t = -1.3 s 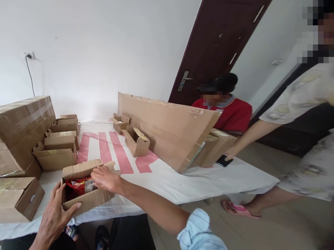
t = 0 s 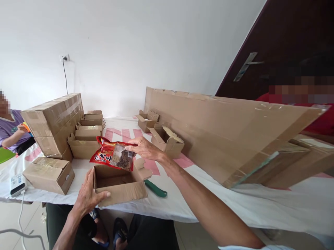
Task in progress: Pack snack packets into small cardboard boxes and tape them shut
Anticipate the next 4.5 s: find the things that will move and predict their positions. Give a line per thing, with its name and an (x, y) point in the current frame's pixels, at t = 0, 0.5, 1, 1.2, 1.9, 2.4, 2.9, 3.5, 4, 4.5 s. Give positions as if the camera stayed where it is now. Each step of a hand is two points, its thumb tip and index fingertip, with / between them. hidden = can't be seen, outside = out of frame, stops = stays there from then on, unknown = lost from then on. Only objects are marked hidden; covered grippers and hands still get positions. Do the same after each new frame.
red snack packet with dark contents: (114, 155) (108, 154) (113, 155) (113, 155) (111, 143) (111, 140) (110, 142) stops
left hand: (107, 190)/(95, 168) (90, 146)/(93, 147) (101, 134)/(100, 143) (101, 133)/(100, 142) (106, 146)/(103, 152) (108, 152)/(107, 154) (106, 152)/(103, 155) (105, 153)/(102, 156) (105, 152)/(103, 154) (106, 153)/(104, 154)
right hand: (124, 148)/(135, 152) (119, 150)/(120, 155) (117, 147)/(114, 153) (117, 146)/(114, 152) (121, 145)/(114, 147) (120, 143)/(114, 144) (115, 145)/(113, 147) (114, 146)/(113, 148) stops

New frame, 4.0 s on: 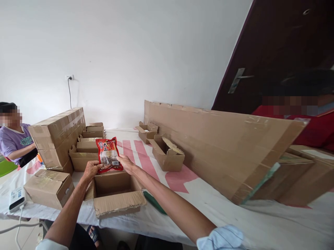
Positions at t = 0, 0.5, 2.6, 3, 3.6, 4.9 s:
red snack packet with dark contents: (109, 155) (109, 155) (151, 161) (151, 161) (146, 159) (91, 159)
small open cardboard box: (83, 158) (83, 158) hidden (92, 146) stops
right hand: (114, 157)/(114, 159) (114, 158)/(113, 159) (155, 172)/(154, 172) (155, 171)/(154, 172) (150, 167)/(149, 166) (98, 152)/(95, 151)

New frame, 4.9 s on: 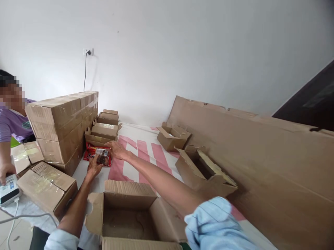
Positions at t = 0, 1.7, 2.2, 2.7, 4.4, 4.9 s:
small cardboard box with ragged flaps: (133, 219) (133, 226) (151, 219) (162, 193) (107, 156) (93, 161)
red snack packet with dark contents: (98, 156) (103, 163) (103, 163) (103, 163) hidden hidden
small cardboard box with clear tape: (48, 190) (48, 190) (48, 190) (66, 216) (90, 228) (92, 226)
left hand: (102, 165)/(99, 155) (96, 236)/(99, 239) (107, 223)/(110, 229) (79, 219)/(79, 198) outside/(92, 219) outside/(94, 217)
right hand: (108, 149)/(104, 147) outside/(171, 214) unknown

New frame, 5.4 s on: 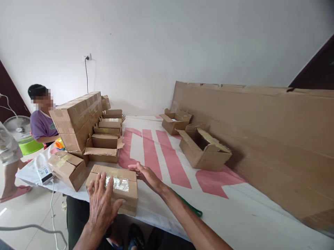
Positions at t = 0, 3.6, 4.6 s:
small cardboard box with clear tape: (113, 188) (133, 179) (132, 186)
green utility knife: (189, 206) (189, 206) (164, 183)
left hand: (118, 195)/(113, 178) (114, 145)/(113, 147) (109, 176)/(109, 173)
right hand: (136, 162)/(127, 168) (156, 176)/(144, 170) (162, 182)/(161, 185)

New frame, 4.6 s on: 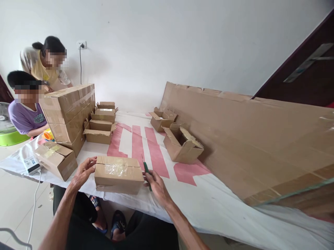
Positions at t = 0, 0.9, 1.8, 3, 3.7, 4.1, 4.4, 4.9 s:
green utility knife: (147, 172) (134, 157) (117, 160) (158, 172) (173, 189) stops
left hand: (98, 166)/(98, 163) (102, 167)/(102, 165) (102, 169)/(103, 166) (102, 168)/(104, 159) (104, 183)/(103, 152) (108, 172)/(104, 153) (98, 163)/(100, 152) (102, 177)/(97, 161)
right hand: (146, 172)/(144, 174) (139, 160)/(135, 162) (122, 160)/(123, 166) (160, 173)/(156, 170) (129, 172)/(132, 155) (146, 162)/(147, 154) (146, 165)/(145, 156) (142, 163)/(138, 162)

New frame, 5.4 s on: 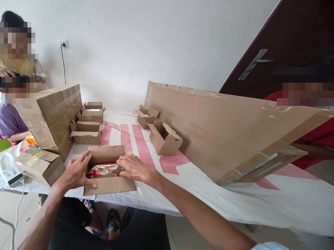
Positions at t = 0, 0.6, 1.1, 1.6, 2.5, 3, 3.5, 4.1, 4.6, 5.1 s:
clear and red rice cracker packet: (105, 170) (105, 170) (104, 169) (104, 158) (96, 139) (96, 126) (98, 130) (98, 126) (99, 124) (103, 112)
right hand: (121, 171)/(119, 170) (120, 166)/(121, 169) (118, 163)/(118, 167) (120, 142)/(121, 147) unknown

